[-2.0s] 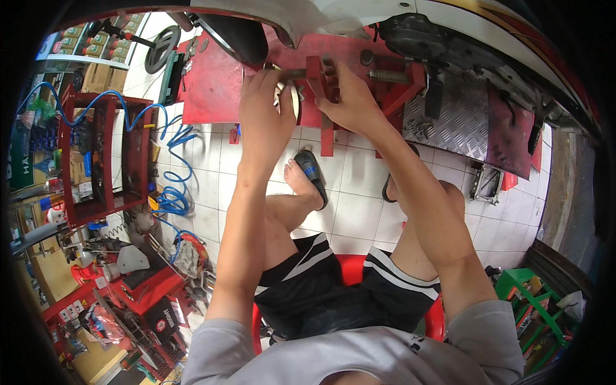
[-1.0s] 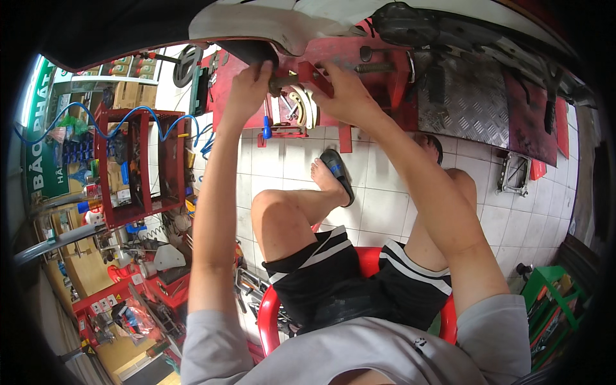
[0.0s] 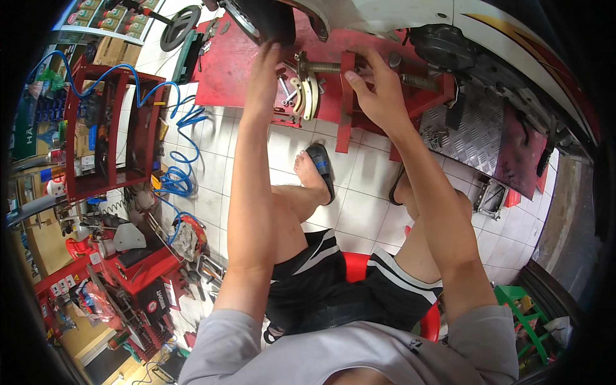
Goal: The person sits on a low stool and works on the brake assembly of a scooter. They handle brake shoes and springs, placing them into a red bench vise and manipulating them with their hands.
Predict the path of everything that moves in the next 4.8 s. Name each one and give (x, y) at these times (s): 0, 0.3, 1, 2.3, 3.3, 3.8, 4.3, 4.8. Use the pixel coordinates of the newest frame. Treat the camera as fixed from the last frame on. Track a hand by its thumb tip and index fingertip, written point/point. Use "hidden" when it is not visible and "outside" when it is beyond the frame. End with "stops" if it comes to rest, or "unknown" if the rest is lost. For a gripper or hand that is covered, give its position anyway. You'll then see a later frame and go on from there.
left hand: (267, 42)/(283, 35) (265, 41)/(284, 32) (257, 43)/(281, 37) (263, 44)/(287, 35) (261, 45)/(290, 43) (266, 46)/(293, 39) (274, 46)/(299, 43) (266, 44)/(294, 40)

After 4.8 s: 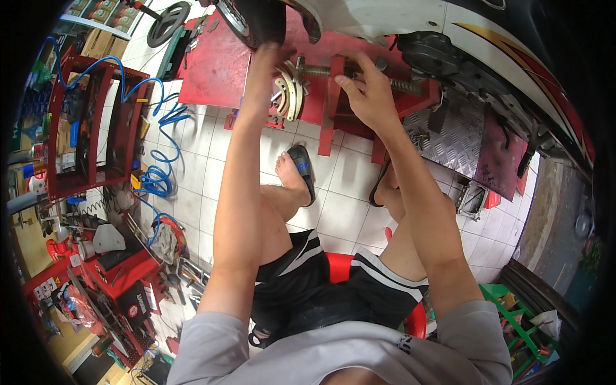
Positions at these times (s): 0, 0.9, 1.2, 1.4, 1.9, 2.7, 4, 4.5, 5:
left hand: (260, 42)/(287, 40) (275, 43)/(293, 44) (276, 44)/(293, 39) (272, 41)/(289, 36) (267, 41)/(292, 36) (277, 44)/(293, 37) (276, 45)/(294, 41) (265, 42)/(295, 39) (266, 40)/(293, 37)
right hand: (338, 77)/(343, 57) (338, 78)/(342, 55) (337, 78)/(342, 54) (337, 78)/(342, 54) (338, 80)/(352, 69) (338, 76)/(345, 55) stops

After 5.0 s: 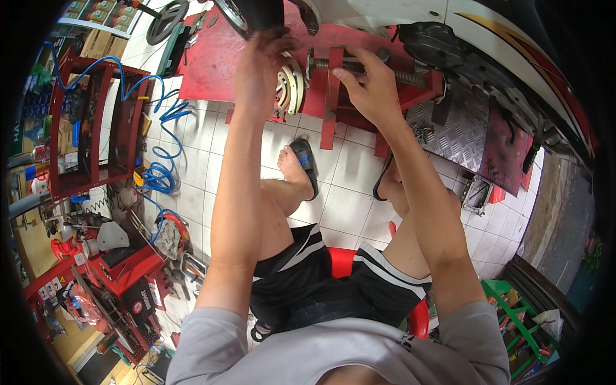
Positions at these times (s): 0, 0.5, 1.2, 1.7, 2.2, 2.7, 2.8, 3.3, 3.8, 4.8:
left hand: (261, 33)/(289, 29) (263, 34)/(292, 29) (240, 34)/(274, 23) (268, 36)/(293, 30) (246, 32)/(283, 21) (270, 33)/(302, 31) (258, 32)/(296, 23) (273, 33)/(307, 29) (312, 47)/(320, 50) (328, 69)/(328, 37)
right hand: (335, 70)/(347, 48) (337, 70)/(346, 48) (336, 70)/(346, 49) (335, 71)/(345, 50) (337, 73)/(351, 52) (340, 74)/(345, 50) (340, 73)/(344, 49) (341, 72)/(344, 49) (340, 74)/(344, 50) (472, 63)/(464, 54)

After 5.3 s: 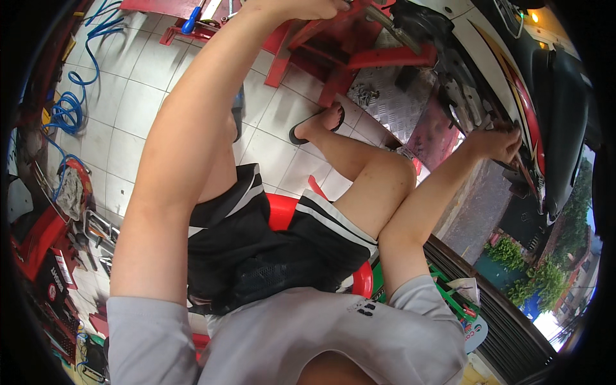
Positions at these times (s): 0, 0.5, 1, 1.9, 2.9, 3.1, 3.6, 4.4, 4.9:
slim metal hand tool: hidden hidden hidden hidden (318, 113) (311, 135) (351, 98) (362, 108) (354, 106)
left hand: (345, 3)/outside (338, 1)/outside (348, 3)/outside (344, 3)/outside (311, 50)/(300, 40) (297, 39)/(286, 30) (291, 20)/(280, 15) (237, 14)/(228, 18) (231, 35)/(221, 34)
right hand: (517, 129)/(505, 123) (402, 105)/(396, 107) (372, 93)/(374, 87) (378, 84)/(375, 85) (336, 117)/(334, 116) (324, 136)/(316, 131) (363, 102)/(364, 100) (377, 97)/(375, 98) (367, 98)/(365, 99)

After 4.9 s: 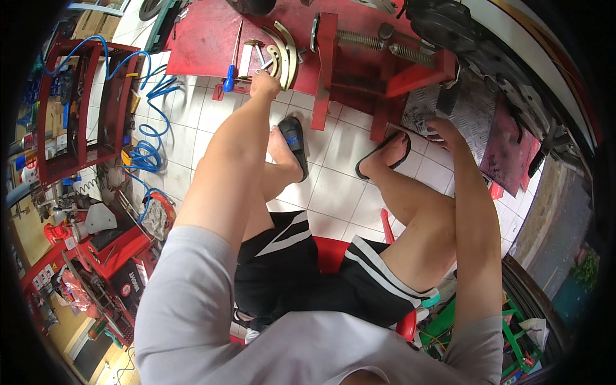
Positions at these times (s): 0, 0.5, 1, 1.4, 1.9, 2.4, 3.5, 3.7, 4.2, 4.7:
curved brass-colored brake shoe: (284, 58) (284, 58) (284, 58) (306, 130) (331, 119) (351, 133) (362, 110) (345, 98) (334, 96) (327, 97)
slim metal hand tool: (414, 132) (413, 132) (402, 130) (359, 117) hidden hidden hidden hidden hidden hidden
left hand: (274, 82)/(265, 81) (272, 77)/(263, 75) (257, 64)/(252, 60) (302, 105)/(302, 101) (323, 88)/(331, 85) (348, 91)/(359, 91) (361, 93)/(376, 82) (354, 84)/(362, 78) (319, 109)/(319, 103) (308, 109)/(311, 105)
right hand: (425, 121)/(425, 121) (424, 120)/(425, 121) (404, 121)/(406, 124) (361, 129)/(367, 128) (357, 124)/(356, 127) (353, 118)/(345, 128) (353, 134)/(353, 128) (369, 180)/(379, 163) (442, 134)/(443, 136) (418, 128)/(416, 119)

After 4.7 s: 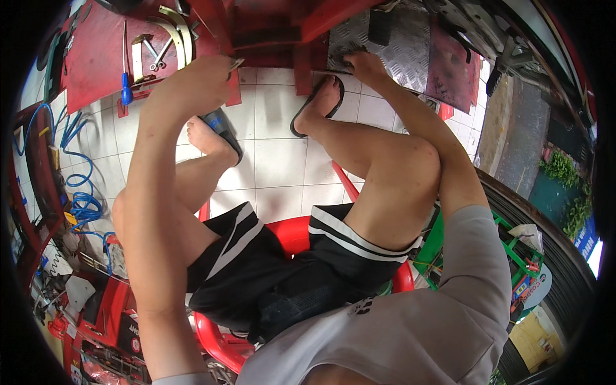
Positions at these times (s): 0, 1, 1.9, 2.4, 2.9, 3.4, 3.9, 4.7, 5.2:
curved brass-colored brake shoe: (234, 64) (240, 85) (255, 85) (262, 57) (238, 71) (235, 69) (236, 66) (291, 76) (303, 79)
slim metal hand tool: hidden (316, 81) (323, 78) (325, 79) (331, 74) (333, 73) (333, 75) hidden hidden
small steel bolt: hidden (273, 46) (283, 41) hidden hidden hidden hidden (287, 29) (289, 48)
left hand: (215, 86)/(219, 80) (258, 61)/(256, 77) (285, 49)/(276, 72) (274, 39)/(251, 67) (246, 56)/(217, 88) (239, 59)/(214, 90) (251, 49)/(221, 84) (299, 46)/(282, 57) (292, 64)/(286, 83)
right hand: (351, 68)/(346, 60) (287, 47)/(280, 38) (289, 42)/(280, 33) (298, 36)/(287, 33) (337, 80)/(337, 84) (334, 61)/(337, 57) (335, 81)/(335, 73) (311, 19)/(305, 15) (294, 20)/(293, 17)

